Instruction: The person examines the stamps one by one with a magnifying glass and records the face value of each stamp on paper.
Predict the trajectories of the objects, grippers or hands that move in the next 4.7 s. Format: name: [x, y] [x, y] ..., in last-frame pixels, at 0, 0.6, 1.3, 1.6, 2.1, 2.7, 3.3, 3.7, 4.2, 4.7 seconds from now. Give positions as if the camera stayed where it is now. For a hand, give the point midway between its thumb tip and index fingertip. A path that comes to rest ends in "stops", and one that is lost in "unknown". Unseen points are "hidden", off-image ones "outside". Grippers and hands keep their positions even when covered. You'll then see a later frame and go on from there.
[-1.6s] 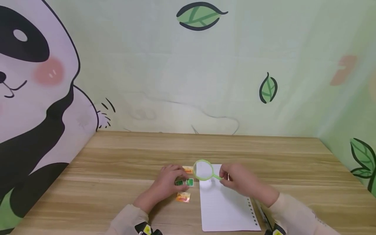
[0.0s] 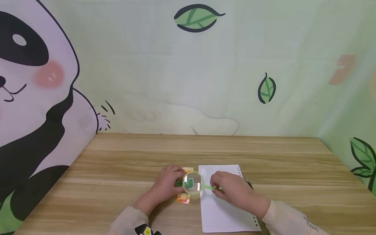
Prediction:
green magnifying glass: [194, 183] [209, 173] [242, 167] [257, 171] [267, 177] [269, 182] [268, 179] stops
black and clear pen: [249, 183] [249, 183] [249, 183] [249, 183] [249, 183] [249, 183] [249, 183] [249, 183] [249, 183] [260, 207]
left hand: [185, 178] [190, 179] [201, 187] stops
right hand: [210, 183] [219, 177] [246, 175] [258, 181] [268, 188] [271, 193] [268, 182] [257, 180] [247, 186] [242, 189]

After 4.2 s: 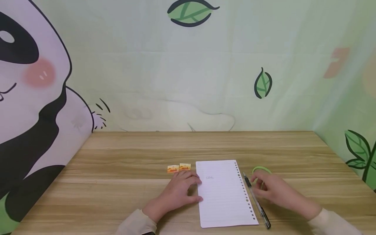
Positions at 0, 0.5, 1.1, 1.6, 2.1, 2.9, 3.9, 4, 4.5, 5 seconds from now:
black and clear pen: [257, 201] [257, 201] [256, 196] [247, 188] [234, 179] [228, 166] [233, 159] [233, 159] [234, 164] [233, 165]
right hand: [244, 181] [239, 184] [239, 178] [235, 171] [230, 168] [222, 163] [214, 159] [214, 159] [213, 162] [211, 164]

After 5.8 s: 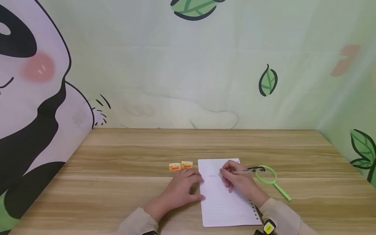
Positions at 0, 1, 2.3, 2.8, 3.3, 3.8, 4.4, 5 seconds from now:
right hand: [216, 168] [220, 169] [222, 168] stops

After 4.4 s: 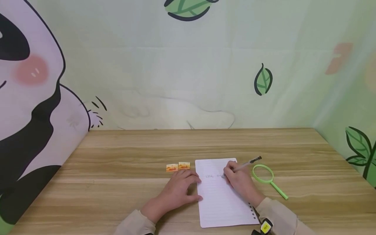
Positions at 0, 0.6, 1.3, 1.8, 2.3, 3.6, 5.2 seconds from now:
black and clear pen: [243, 166] [244, 167] [241, 168] [245, 169] [248, 178] [252, 185] [258, 201]
right hand: [221, 167] [220, 167] [217, 163] [220, 163] [225, 165] [238, 159] [237, 174]

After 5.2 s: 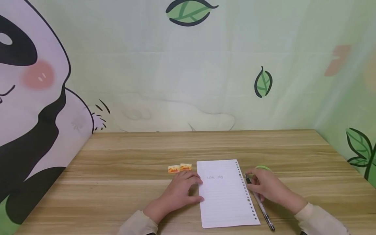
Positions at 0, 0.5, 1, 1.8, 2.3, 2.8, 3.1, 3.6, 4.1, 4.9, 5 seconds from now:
green magnifying glass: [264, 169] [264, 169] [264, 169] [264, 169] [269, 175] [263, 173] [259, 167] [240, 153] [215, 151] [190, 163] [189, 165]
left hand: [199, 185] [199, 185] [198, 181] [187, 166] [184, 163] stops
right hand: [238, 175] [241, 175] [256, 172] [266, 182] [265, 183] [265, 180] [263, 173] [246, 158] [224, 155] [202, 164] [202, 164]

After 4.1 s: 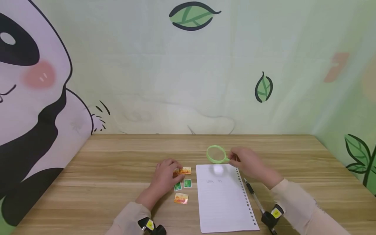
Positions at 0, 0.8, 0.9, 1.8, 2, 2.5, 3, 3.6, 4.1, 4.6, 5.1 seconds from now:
green magnifying glass: [218, 155] [193, 166] [192, 168] [192, 169] [194, 166] [210, 157] [234, 157] [255, 169] [264, 177] [267, 180] [267, 178]
left hand: [182, 168] [182, 169] [181, 168] [181, 168] [183, 168] [190, 170] [197, 183] [199, 188] stops
right hand: [224, 158] [202, 167] [202, 168] [201, 168] [203, 166] [216, 161] [237, 163] [257, 175] [264, 182] [267, 184] [260, 181]

